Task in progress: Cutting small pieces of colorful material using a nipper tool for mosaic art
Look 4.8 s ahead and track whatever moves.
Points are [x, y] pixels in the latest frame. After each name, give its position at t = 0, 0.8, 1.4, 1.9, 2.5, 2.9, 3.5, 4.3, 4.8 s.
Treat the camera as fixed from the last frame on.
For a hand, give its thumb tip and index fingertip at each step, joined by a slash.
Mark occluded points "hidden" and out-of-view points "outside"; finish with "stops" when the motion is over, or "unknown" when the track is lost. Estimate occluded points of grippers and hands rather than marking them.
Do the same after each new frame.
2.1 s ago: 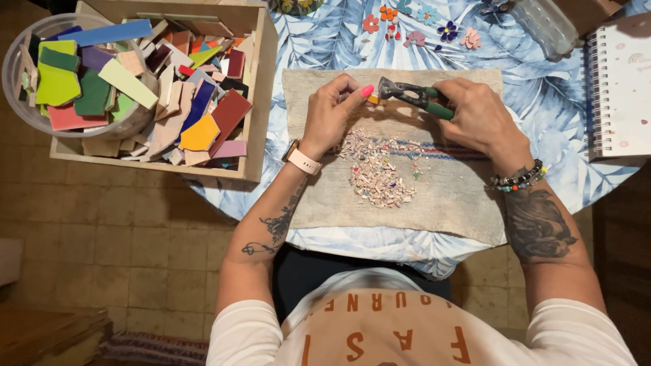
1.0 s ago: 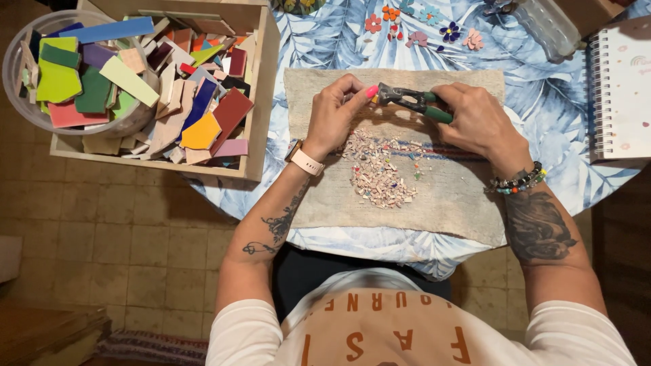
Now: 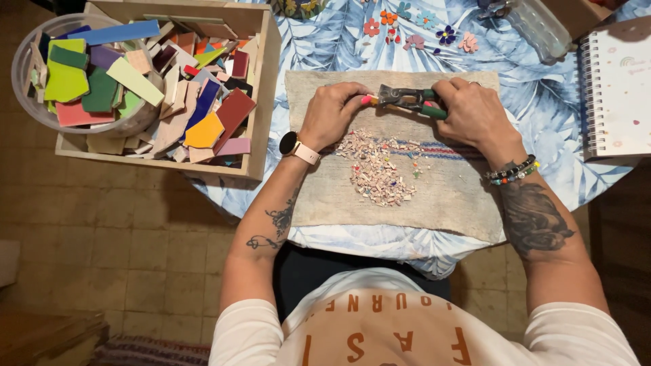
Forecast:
green-handled tile nippers: [410, 99] [412, 94] [409, 98] [409, 100] [410, 100] [411, 98] [408, 98] [413, 88] [415, 85]
left hand: [366, 95]/[372, 93] [374, 95]/[375, 96] [373, 95]/[375, 96] [373, 96]/[375, 97] [368, 89]/[376, 98] [367, 95]/[371, 91] [342, 83]/[341, 74] [357, 88]/[359, 67] [362, 87]/[359, 89]
right hand: [435, 112]/[442, 97] [432, 108]/[433, 89] [432, 114]/[431, 91] [431, 112]/[432, 94] [433, 112]/[433, 97] [437, 110]/[439, 93] [439, 111]/[437, 94] [444, 98]/[445, 86] [447, 100]/[447, 83]

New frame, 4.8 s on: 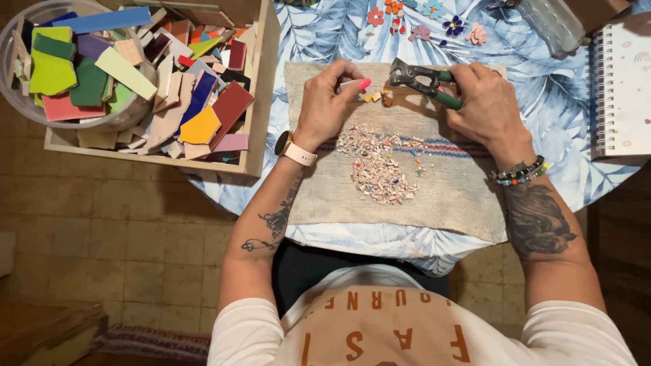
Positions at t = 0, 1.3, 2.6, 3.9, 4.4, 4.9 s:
green-handled tile nippers: [420, 79] [421, 81] [414, 93] [413, 90] [417, 85] [415, 91]
left hand: [366, 81]/[362, 84] [377, 91]/[372, 75] [383, 95]/[379, 79] [369, 90]/[372, 86] [367, 95]/[377, 86] [371, 93]/[379, 86]
right hand: [454, 96]/[454, 78] [445, 96]/[447, 77] [440, 102]/[443, 90] [441, 99]/[445, 86] [435, 100]/[441, 78] [437, 104]/[440, 82]

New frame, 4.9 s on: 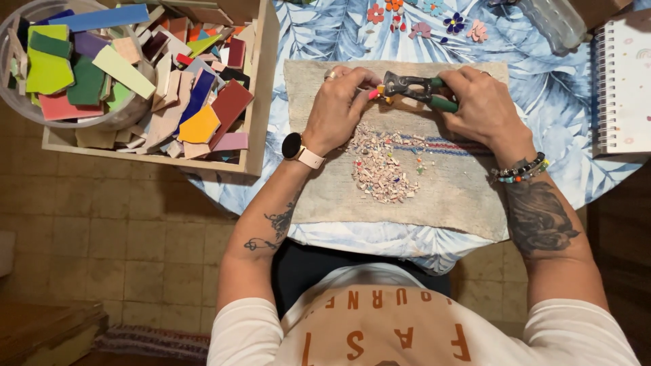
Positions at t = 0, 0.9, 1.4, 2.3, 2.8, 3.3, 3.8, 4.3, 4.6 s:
green-handled tile nippers: [415, 88] [414, 90] [414, 91] [433, 72] [449, 61] [490, 72] [477, 54] [463, 55] [475, 57]
left hand: [371, 90]/[379, 83] [371, 91]/[378, 86] [368, 78]/[383, 71] [358, 69]/[375, 56] [378, 91]/[392, 67] [403, 112]/[398, 74] [405, 139]/[416, 112] [408, 140]/[417, 112] [410, 140]/[421, 114]
right hand: [437, 101]/[440, 78] [437, 99]/[441, 82] [437, 103]/[438, 89] [459, 87]/[466, 67] [466, 86]/[469, 64] [466, 104]/[457, 98] [449, 86]/[456, 85] [430, 90]/[435, 91] [448, 97]/[444, 92]

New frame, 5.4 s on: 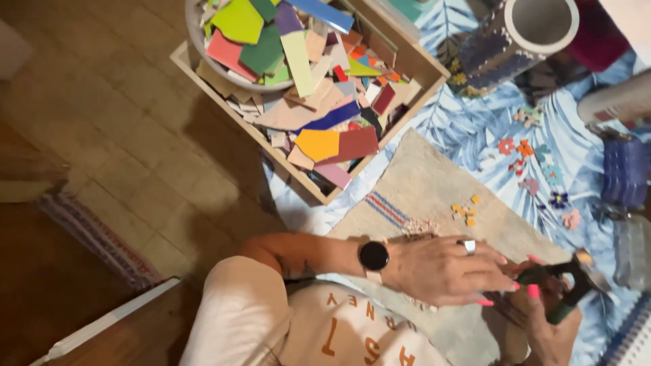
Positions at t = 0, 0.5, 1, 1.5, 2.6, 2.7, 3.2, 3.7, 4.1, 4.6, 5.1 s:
green-handled tile nippers: [568, 279] [520, 311] [516, 306] [471, 221] stops
pink rectangular tile piece: hidden hidden hidden hidden hidden hidden hidden hidden [376, 67] [343, 101] [298, 100]
left hand: [486, 300]/[514, 285] [479, 334]/[505, 333] [437, 302]/[467, 314] [435, 270]/[447, 279] [431, 275]/[443, 282] [430, 275]/[442, 284] [435, 275]/[440, 275] [433, 272]/[434, 273] [429, 268]/[435, 272] [432, 268]/[436, 274] [420, 283]/[416, 283]
right hand: [533, 287]/[536, 266] [501, 319]/[547, 315] [514, 320]/[553, 309] [475, 157]/[487, 129] [376, 91]/[392, 86] [382, 86]/[388, 81] [396, 50]/[368, 21] [382, 54]/[387, 43] [387, 98]/[398, 123] [361, 121]/[375, 146] [312, 126]/[321, 114]

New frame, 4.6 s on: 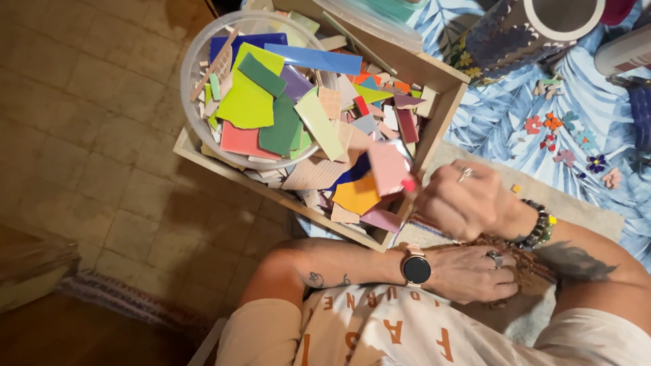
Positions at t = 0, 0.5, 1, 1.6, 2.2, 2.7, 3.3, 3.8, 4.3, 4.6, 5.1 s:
pink rectangular tile piece: [388, 168] [340, 177] [335, 180] stops
white rectangular tile piece: hidden hidden hidden [417, 105] [363, 161] stops
mauve triangular tile piece: [409, 102] [409, 102] [404, 101] [408, 80] [408, 80] [408, 80] [408, 80] [408, 80] [408, 80] [408, 80] [516, 150]
left hand: [500, 281]/[505, 285] [487, 291]/[480, 290] [492, 288]/[511, 295] [496, 288]/[499, 289] [491, 286]/[488, 285] [492, 288]/[488, 286] [512, 291]/[503, 291] [496, 287]/[506, 293] [505, 291]/[501, 291] [501, 291]/[504, 292] [496, 290]/[500, 293]
right hand: [414, 184]/[433, 203] [359, 199]/[367, 186] [445, 96]/[445, 118] [432, 102]/[425, 95] [437, 89]/[411, 65] [434, 100]/[434, 99] [380, 102]/[376, 89] [433, 97]/[440, 109] [403, 123]/[385, 106] [398, 108]/[395, 102] [384, 86]/[388, 85]

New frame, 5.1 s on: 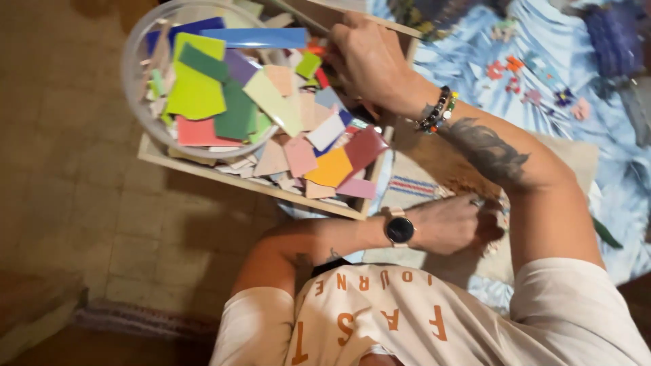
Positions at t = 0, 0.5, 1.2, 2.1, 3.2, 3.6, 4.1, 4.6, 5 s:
green-handled tile nippers: [600, 228] [600, 228] [600, 228] [600, 228] outside [632, 265] [647, 262] [624, 237] [619, 234]
mauve triangular tile piece: [465, 89] [577, 136] [561, 127] [501, 215] [512, 254] [512, 245] [524, 252] [516, 275] [506, 264]
left hand: [477, 232]/[481, 235] [494, 230]/[507, 230] [514, 221]/[516, 217] [476, 211]/[476, 189] [500, 247]/[492, 228] [491, 236]/[485, 211] [502, 255]/[491, 214] [503, 263]/[504, 242] [487, 253]/[485, 243]
right hand: [329, 51]/[333, 49] [578, 134]/[580, 130] [553, 136]/[570, 120] [548, 243]/[576, 243] outside [599, 282]/[619, 262] [595, 280]/[584, 251] [592, 255]/[632, 236] [583, 242]/[632, 230]

